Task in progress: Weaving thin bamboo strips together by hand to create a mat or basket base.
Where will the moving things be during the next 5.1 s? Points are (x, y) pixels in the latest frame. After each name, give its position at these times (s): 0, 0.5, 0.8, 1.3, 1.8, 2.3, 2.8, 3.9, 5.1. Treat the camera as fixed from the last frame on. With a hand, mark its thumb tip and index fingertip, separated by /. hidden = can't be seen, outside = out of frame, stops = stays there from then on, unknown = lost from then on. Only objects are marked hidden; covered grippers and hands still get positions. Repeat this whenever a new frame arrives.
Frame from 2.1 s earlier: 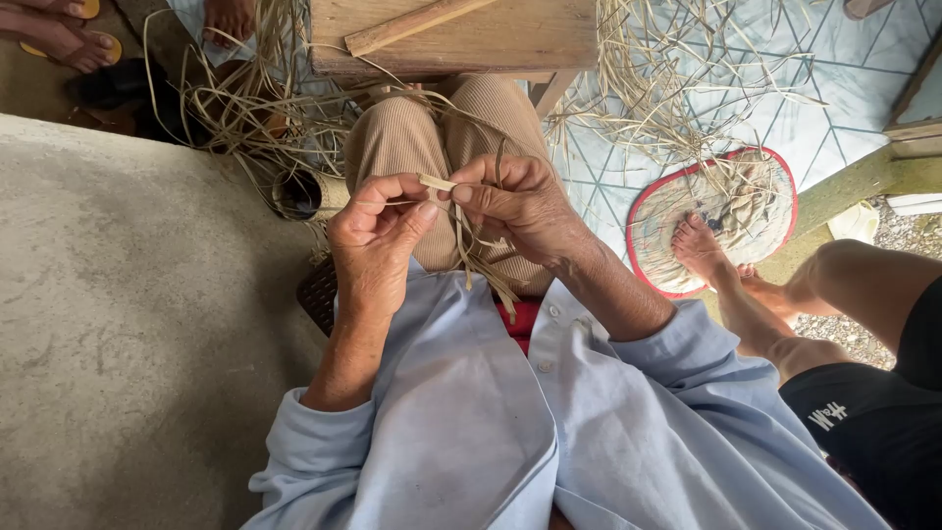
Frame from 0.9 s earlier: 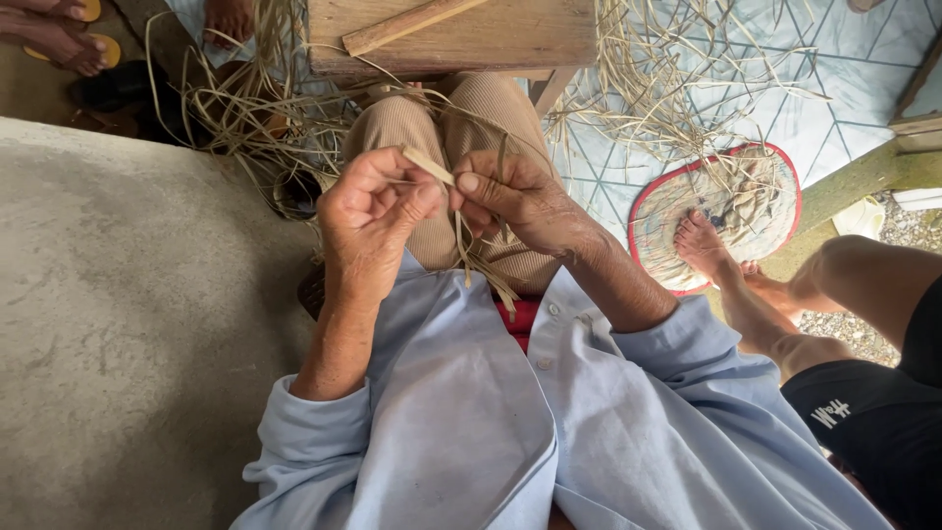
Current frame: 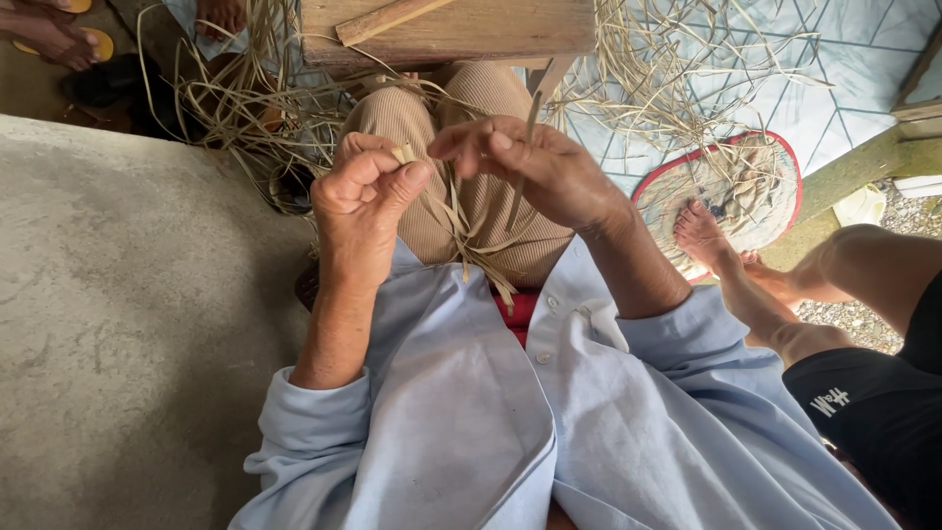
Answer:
thin bamboo strip: (412, 156) (430, 146) (453, 179) (437, 178) (448, 185) (457, 189) (476, 210) (472, 212) (469, 201)
left hand: (423, 165)/(415, 178) (392, 143)/(375, 124) (446, 166)/(436, 169) (398, 153)/(400, 167) (418, 170)/(412, 183) (444, 177)/(447, 198) (471, 218)/(474, 210) (471, 216)/(471, 211) (470, 209)/(470, 207)
right hand: (490, 136)/(462, 174) (439, 182)/(447, 221) (431, 183)/(450, 185) (470, 155)/(444, 153) (565, 104)/(528, 100) (463, 185)/(460, 180) (472, 209)/(470, 195) (463, 220)/(475, 207) (460, 203)/(467, 191)

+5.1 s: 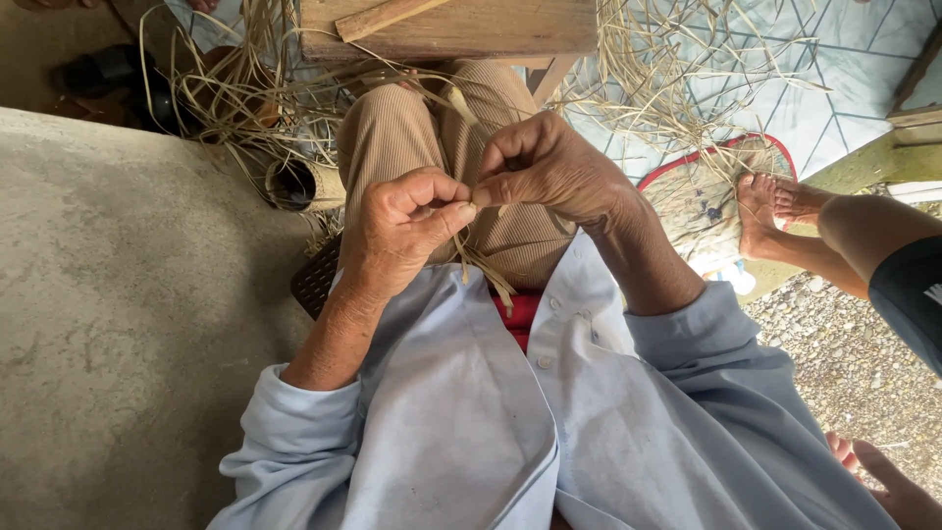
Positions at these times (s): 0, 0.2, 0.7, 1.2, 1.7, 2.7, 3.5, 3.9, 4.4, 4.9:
thin bamboo strip: (471, 202) (469, 202) (456, 186) (445, 179) (456, 186) (472, 178) (481, 183) (509, 154) (508, 157) (555, 111)
left hand: (472, 210)/(472, 208) (472, 217)/(472, 210) (453, 196)/(451, 188) (443, 190)/(443, 183) (451, 198)/(453, 191) (472, 193)/(474, 202) (396, 146)/(488, 208) (477, 221)/(475, 215) (482, 219)/(478, 217) (433, 194)/(429, 201)
right hand: (462, 204)/(470, 192) (462, 211)/(465, 194) (458, 191)/(461, 169) (457, 176)/(460, 152) (455, 187)/(455, 182) (457, 180)/(472, 183) (477, 183)/(485, 173) (517, 127)/(524, 128) (519, 129)/(519, 129) outside/(799, 74)

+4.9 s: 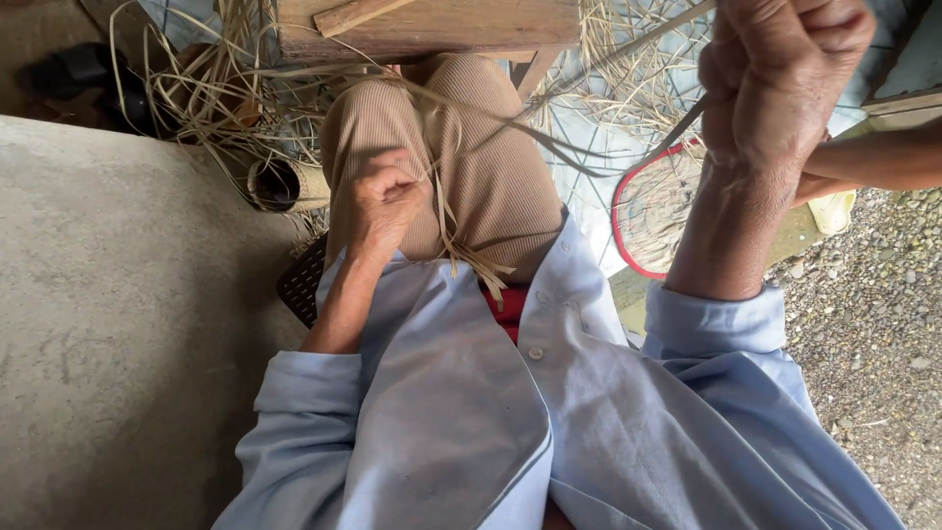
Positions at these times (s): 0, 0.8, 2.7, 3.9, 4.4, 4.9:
thin bamboo strip: (545, 100) (434, 145) hidden (228, 183) (399, 137) hidden
bundle of split bamboo strips: (462, 253) (462, 253) (470, 257) (446, 166) (436, 140) (421, 144)
left hand: (421, 187)/(417, 194) (410, 170)/(409, 158) unknown
right hand: outside/(787, 60) (430, 195)/(432, 190) (474, 244)/(423, 229) (446, 172)/(427, 194) (443, 148)/(424, 163) (443, 142)/(428, 154)

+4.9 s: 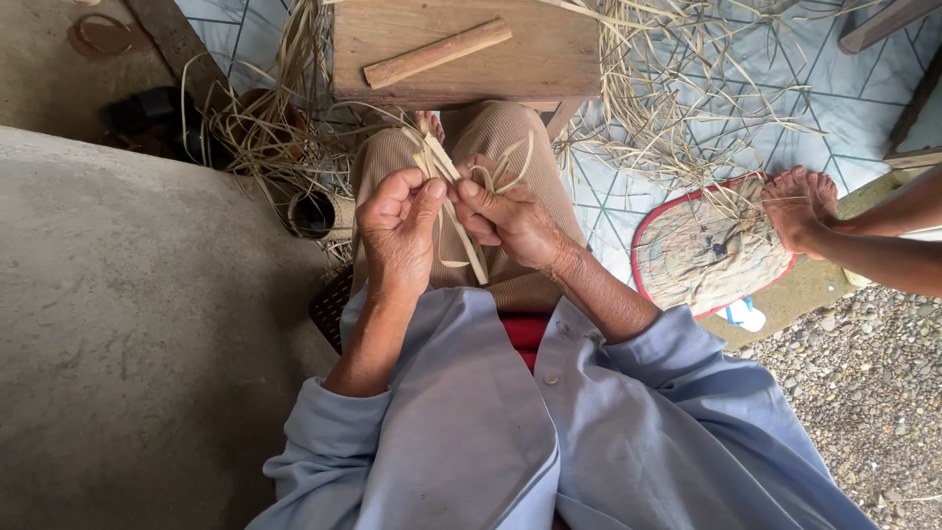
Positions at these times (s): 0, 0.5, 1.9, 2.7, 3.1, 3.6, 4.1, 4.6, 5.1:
bundle of split bamboo strips: (449, 180) (454, 180) (442, 174) (434, 182) (438, 169) (442, 161) (422, 186) (434, 172) (436, 171)
left hand: (440, 181)/(439, 184) (442, 182)/(446, 177) (347, 132)/(377, 167) (324, 149)/(358, 189) (392, 151)/(417, 176) (444, 164)/(438, 153) (390, 147)/(411, 159) (479, 166)/(473, 158) (472, 172)/(462, 164)
right hand: (468, 179)/(454, 189) (454, 182)/(448, 198) (427, 221)/(417, 195) (455, 203)/(454, 201) (459, 174)/(451, 184) (454, 174)/(452, 194) (467, 155)/(442, 177) (449, 191)/(437, 191) (455, 214)/(431, 182)

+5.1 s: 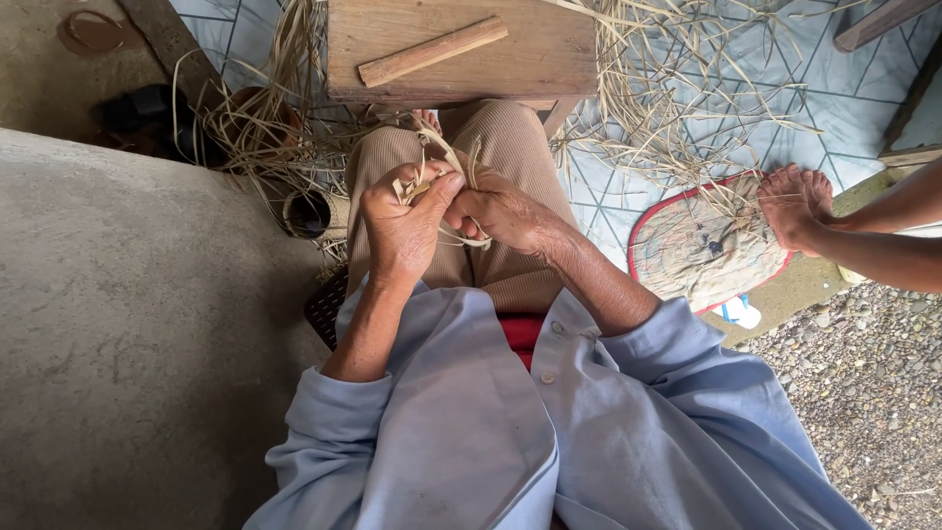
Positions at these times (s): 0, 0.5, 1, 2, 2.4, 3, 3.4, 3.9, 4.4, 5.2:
bundle of split bamboo strips: (433, 174) (417, 169) (401, 165) (408, 176) (373, 179) (444, 151) (588, 113) (499, 148) (426, 139) (464, 219)
left hand: (469, 175)/(459, 166) (446, 169)/(440, 167) (438, 152)/(438, 157) (444, 168)/(434, 163) (374, 156)/(393, 134) (494, 131)/(496, 123) (538, 187)/(546, 131) (410, 136)/(416, 153) (357, 99)/(349, 103) (397, 165)/(395, 163)
right hand: (453, 218)/(428, 185) (430, 187)/(432, 214) (438, 191)/(441, 223) (438, 196)/(413, 127) (455, 189)/(445, 117) (466, 165)/(478, 136) (574, 85)/(523, 127) (610, 104)/(558, 134) (498, 177)/(500, 152) (456, 259)/(463, 246)

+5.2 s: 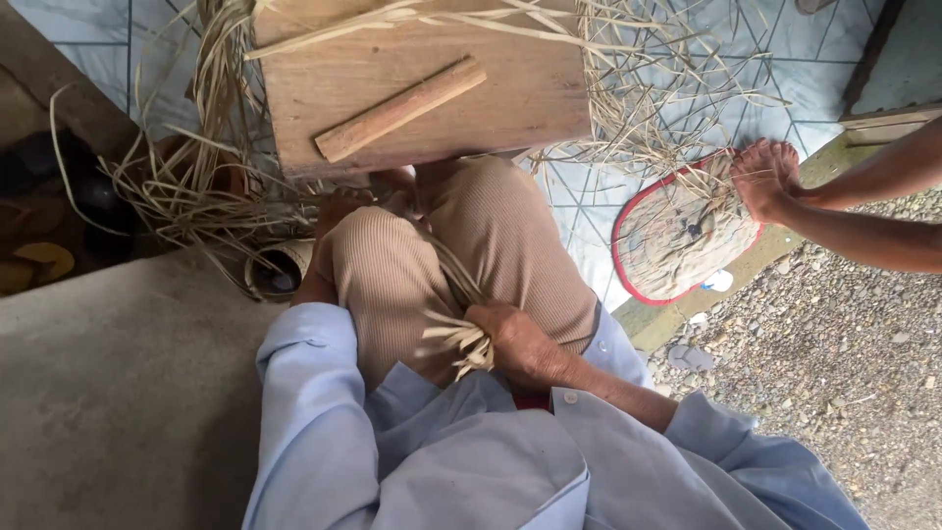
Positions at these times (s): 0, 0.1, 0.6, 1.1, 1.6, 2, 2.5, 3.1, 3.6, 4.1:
bundle of split bamboo strips: (453, 277) (454, 279) (499, 320) (528, 333) (507, 352) stops
pair of long bamboo strips: (405, 16) (405, 16) (405, 16) (429, 29) (416, 109) (521, 131) (486, 158) (384, 242) (375, 197) (449, 146)
left hand: (363, 208)/(361, 206) (367, 198)/(360, 205) (312, 187)/(308, 214) (291, 65)/(290, 56) (436, 250)/(428, 241) (467, 291)/(466, 290) (497, 298)/(498, 311) (458, 375)/(472, 285) outside (518, 293)/(525, 295)
right hand: (462, 347)/(467, 331) (459, 346)/(464, 332) (472, 322)/(479, 356) (577, 285)/(584, 271) (484, 242)/(480, 222) (472, 246)/(474, 237) (478, 259)/(486, 268) (479, 343)/(482, 356) (705, 167)/(720, 183) (729, 211)/(707, 230)

